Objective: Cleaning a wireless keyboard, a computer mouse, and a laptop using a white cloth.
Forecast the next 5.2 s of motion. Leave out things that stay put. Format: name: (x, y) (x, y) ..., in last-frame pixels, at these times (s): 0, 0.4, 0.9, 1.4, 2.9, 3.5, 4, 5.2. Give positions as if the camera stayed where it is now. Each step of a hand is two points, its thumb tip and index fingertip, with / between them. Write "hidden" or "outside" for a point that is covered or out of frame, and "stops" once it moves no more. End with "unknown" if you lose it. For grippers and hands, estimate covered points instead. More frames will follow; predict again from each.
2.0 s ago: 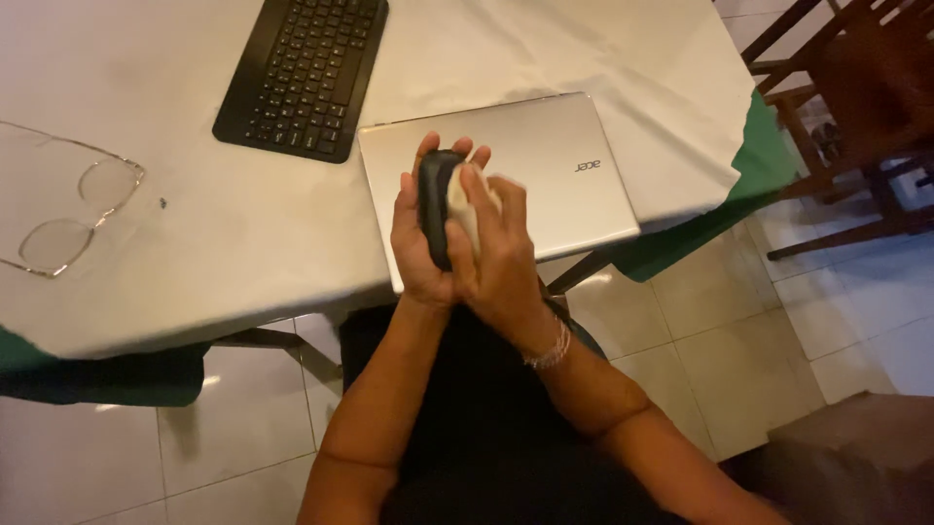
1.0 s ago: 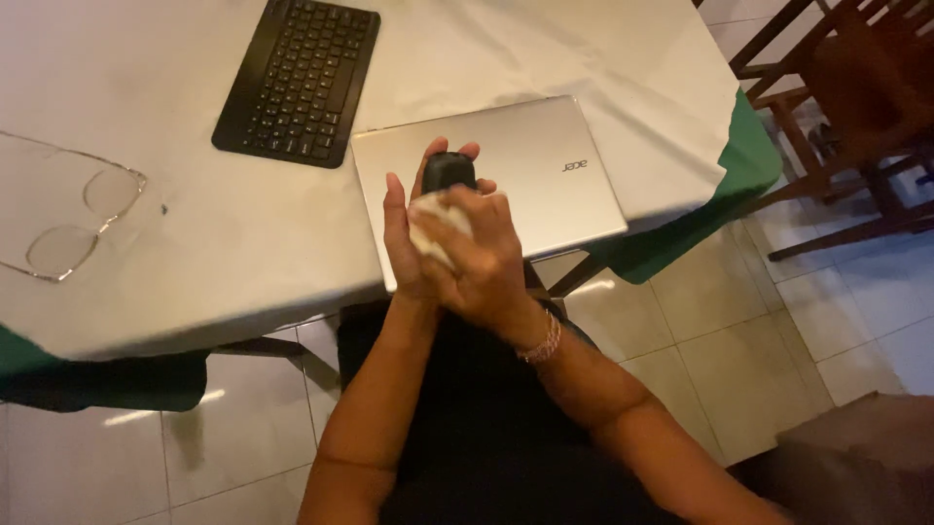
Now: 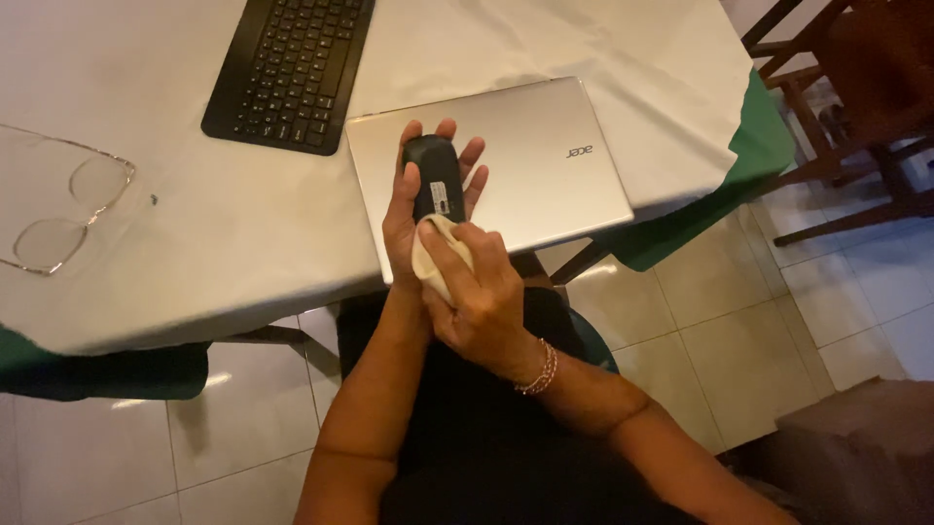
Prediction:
black computer mouse: (436, 193) (435, 188) (433, 182) (417, 198) (431, 197) stops
white cloth: (438, 255) (420, 167) (416, 215) (436, 202) (436, 265) stops
left hand: (406, 169)/(414, 123) (383, 168)/(425, 140) (358, 174)/(426, 129) (369, 170)/(412, 123) (366, 176)/(415, 128) stops
right hand: (429, 274)/(429, 220) (413, 186)/(403, 138) (405, 238)/(400, 196) (422, 221)/(422, 165) (426, 291)/(426, 235) (425, 290)/(427, 235) (426, 291)/(428, 236) (432, 295)/(434, 238)

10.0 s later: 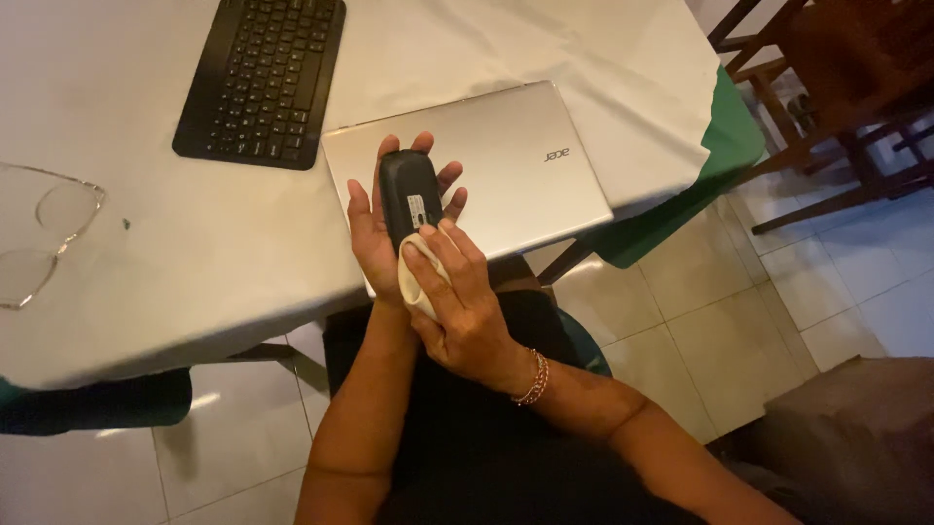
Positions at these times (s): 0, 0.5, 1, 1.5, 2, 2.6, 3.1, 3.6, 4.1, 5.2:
white cloth: (420, 274) (419, 276) (419, 276) (417, 277) (417, 277) (404, 246) (394, 182) (408, 267) (390, 187) (398, 195)
left hand: (345, 188)/(391, 141) (346, 187)/(390, 140) (348, 188)/(391, 140) (348, 187)/(391, 141) (347, 187)/(391, 141) (347, 184)/(391, 141) (354, 180)/(409, 138) (345, 186)/(397, 143) (348, 179)/(405, 137) (346, 180)/(414, 139)
right hand: (411, 305)/(409, 248) (410, 303)/(408, 248) (407, 303)/(408, 248) (407, 303)/(408, 249) (406, 304)/(407, 249) (402, 275)/(392, 217) (379, 213)/(373, 152) (402, 296)/(395, 238) (381, 217)/(370, 168) (387, 218)/(377, 171)

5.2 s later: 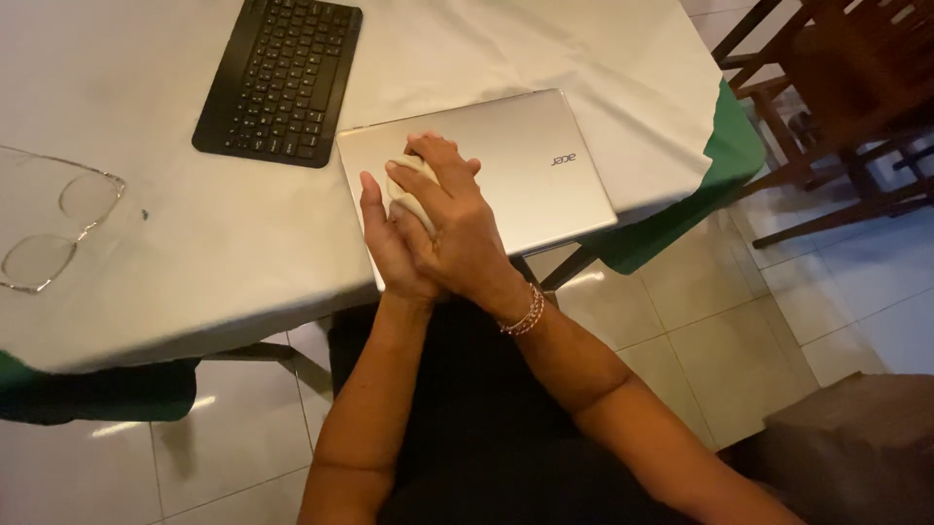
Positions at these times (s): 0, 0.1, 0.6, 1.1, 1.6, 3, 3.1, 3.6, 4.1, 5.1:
black computer mouse: hidden hidden (421, 204) (418, 201) (409, 204) (434, 205) (438, 205) (425, 195) (423, 216) (457, 199)
white cloth: (412, 191) (414, 197) (432, 252) (430, 243) (429, 201) (462, 240) (467, 250) (434, 256) (438, 184) (479, 240)
left hand: (361, 176)/(427, 137) (361, 178)/(423, 139) (353, 184)/(411, 140) (357, 181)/(409, 140) (358, 180)/(403, 137) (391, 179)/(424, 132) (404, 176)/(422, 132) (384, 171)/(416, 133) (386, 188)/(435, 155) (438, 182)/(433, 138)
right hand: (400, 213)/(392, 167) (399, 219)/(397, 171) (412, 273)/(427, 213) (415, 262)/(428, 206) (417, 220)/(420, 165) (431, 254)/(458, 193) (439, 251)/(464, 200) (414, 272)/(413, 222) (423, 170)/(418, 122) (454, 239)/(483, 183)

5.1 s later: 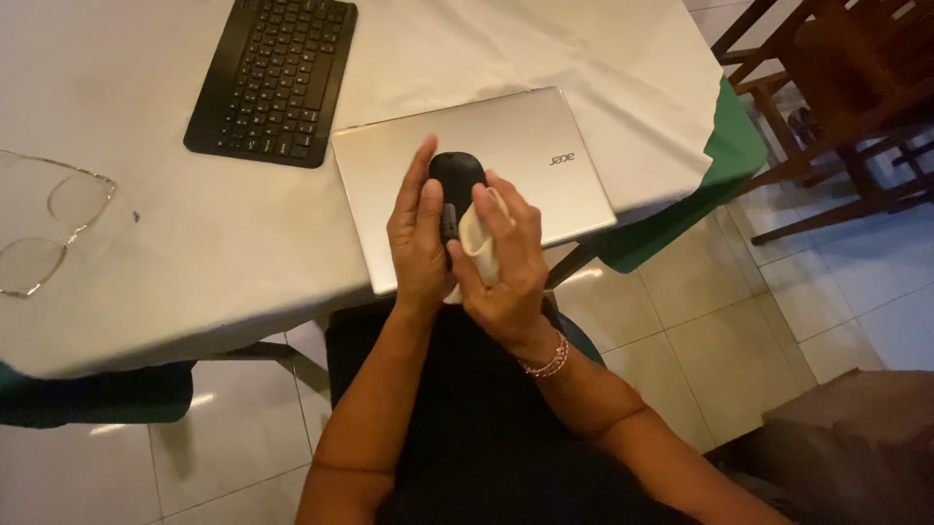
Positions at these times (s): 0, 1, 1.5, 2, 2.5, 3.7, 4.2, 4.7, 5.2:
black computer mouse: (455, 200) (439, 197) (426, 204) (436, 203) (449, 205) (405, 209) stops
white cloth: (477, 242) (458, 241) (449, 218) (488, 252) (479, 255) (431, 272) stops
left hand: (436, 183)/(430, 137) (420, 192)/(433, 143) (408, 185)/(434, 144) (388, 186)/(406, 137) (414, 180)/(420, 148) (366, 180)/(409, 140) stops
right hand: (452, 241)/(481, 185) (443, 247)/(466, 177) (439, 209)/(442, 146) (494, 233)/(495, 189) (458, 252)/(484, 199) (426, 269)/(425, 217) stops

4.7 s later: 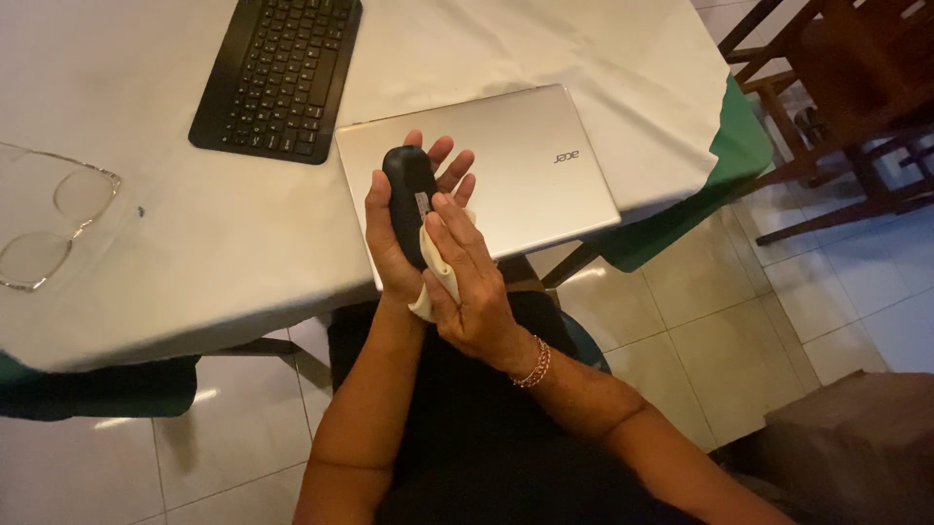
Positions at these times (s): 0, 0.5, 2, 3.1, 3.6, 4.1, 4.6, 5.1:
black computer mouse: (410, 204) (412, 205) (404, 193) (413, 185) (413, 195) (407, 161) (407, 206) (403, 206)
white cloth: (436, 265) (438, 266) (426, 244) (420, 249) (426, 268) (415, 216) (423, 278) (423, 235)
right hand: (428, 268)/(432, 213) (429, 269)/(434, 215) (412, 243)/(404, 189) (408, 268)/(391, 216) (409, 284)/(394, 248) (403, 220)/(392, 170) (410, 283)/(413, 227) (412, 216)/(413, 158)

